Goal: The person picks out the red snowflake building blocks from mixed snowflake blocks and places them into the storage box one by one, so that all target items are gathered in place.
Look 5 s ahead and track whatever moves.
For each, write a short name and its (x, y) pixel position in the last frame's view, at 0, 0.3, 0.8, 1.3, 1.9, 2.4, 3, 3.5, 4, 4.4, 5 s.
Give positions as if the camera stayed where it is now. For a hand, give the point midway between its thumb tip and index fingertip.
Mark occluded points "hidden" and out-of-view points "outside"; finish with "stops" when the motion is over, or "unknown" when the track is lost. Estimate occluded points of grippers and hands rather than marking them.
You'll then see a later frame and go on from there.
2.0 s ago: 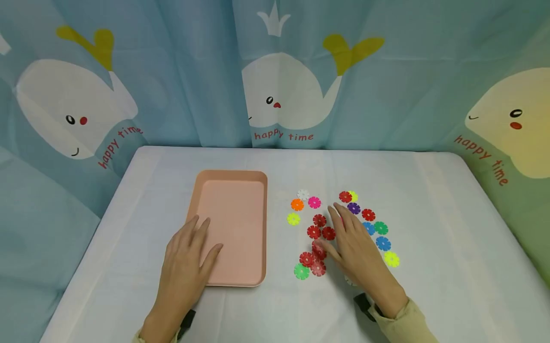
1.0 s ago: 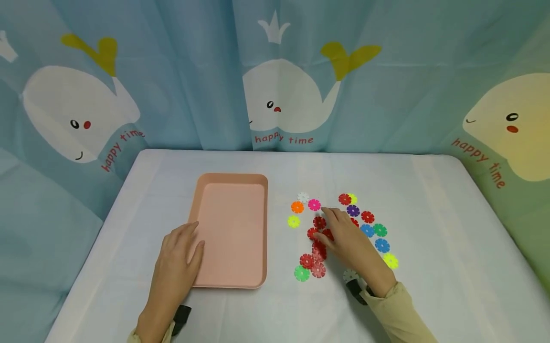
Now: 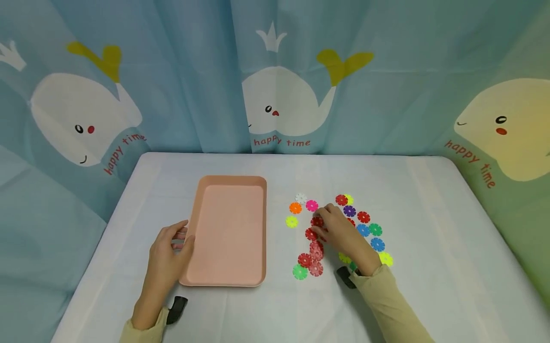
red snowflake block: (316, 222) (316, 222) (316, 222) (316, 224) (315, 223) (314, 221) (306, 220) (298, 218) (285, 217) (276, 217) (262, 217)
right hand: (324, 225) (325, 225) (325, 224) (326, 224) (325, 224) (323, 222) (317, 220) (307, 218) (294, 216) (286, 216) (271, 218)

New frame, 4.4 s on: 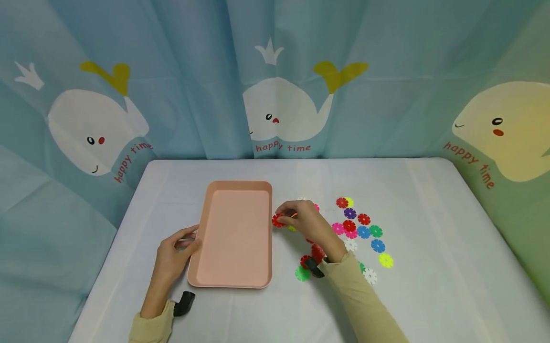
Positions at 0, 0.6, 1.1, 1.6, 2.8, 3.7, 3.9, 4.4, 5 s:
red snowflake block: (278, 220) (264, 221) (256, 224) (251, 228) (247, 229) stops
right hand: (287, 219) (273, 222) (264, 224) (259, 228) (255, 230) (254, 228) (255, 227) (261, 224) (276, 223)

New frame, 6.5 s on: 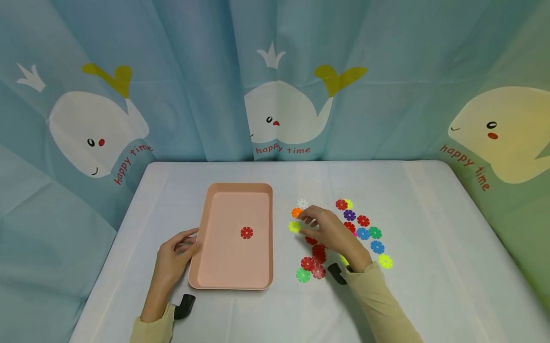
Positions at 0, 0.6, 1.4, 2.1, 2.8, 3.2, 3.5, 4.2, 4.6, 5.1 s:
red snowflake block: (312, 238) (312, 238) (312, 238) (310, 239) (309, 235) (302, 232) (298, 231) (283, 231) (278, 230) (272, 230)
right hand: (310, 228) (317, 232) (318, 237) (317, 241) (314, 240) (308, 237) (304, 234) (290, 233) (284, 231) (279, 232)

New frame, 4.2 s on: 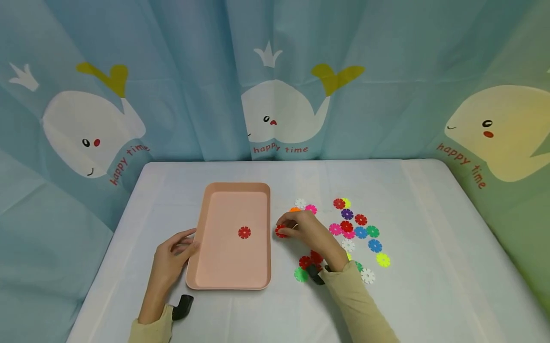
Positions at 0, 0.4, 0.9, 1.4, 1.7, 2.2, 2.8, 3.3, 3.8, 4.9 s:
red snowflake block: (281, 231) (276, 230) (270, 229) (260, 233) (256, 236) (249, 240) (248, 242) stops
right hand: (288, 232) (282, 231) (277, 231) (267, 234) (263, 236) (257, 241) (255, 246) (254, 246) (254, 244) (274, 239)

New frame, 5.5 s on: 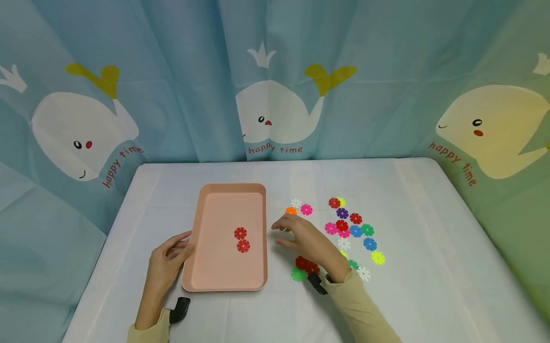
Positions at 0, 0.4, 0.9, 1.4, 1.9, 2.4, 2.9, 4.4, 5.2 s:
red snowflake block: (313, 255) (313, 255) (313, 255) (313, 255) (312, 253) (311, 253) (310, 253) (290, 245) (273, 241)
right hand: (284, 238) (298, 239) (311, 242) (319, 248) (320, 254) (320, 254) (319, 257) (300, 246) (283, 242)

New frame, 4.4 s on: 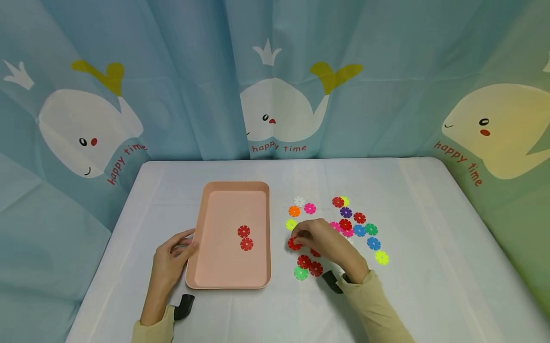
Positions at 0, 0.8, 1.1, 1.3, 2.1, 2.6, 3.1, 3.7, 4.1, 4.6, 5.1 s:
red snowflake block: (294, 244) (276, 240) (272, 240) (271, 239) (256, 244) (245, 253) (243, 257) stops
right hand: (304, 245) (287, 241) (280, 239) (280, 238) (264, 244) (254, 252) (251, 257) (252, 255) (256, 252) (269, 246) (285, 246)

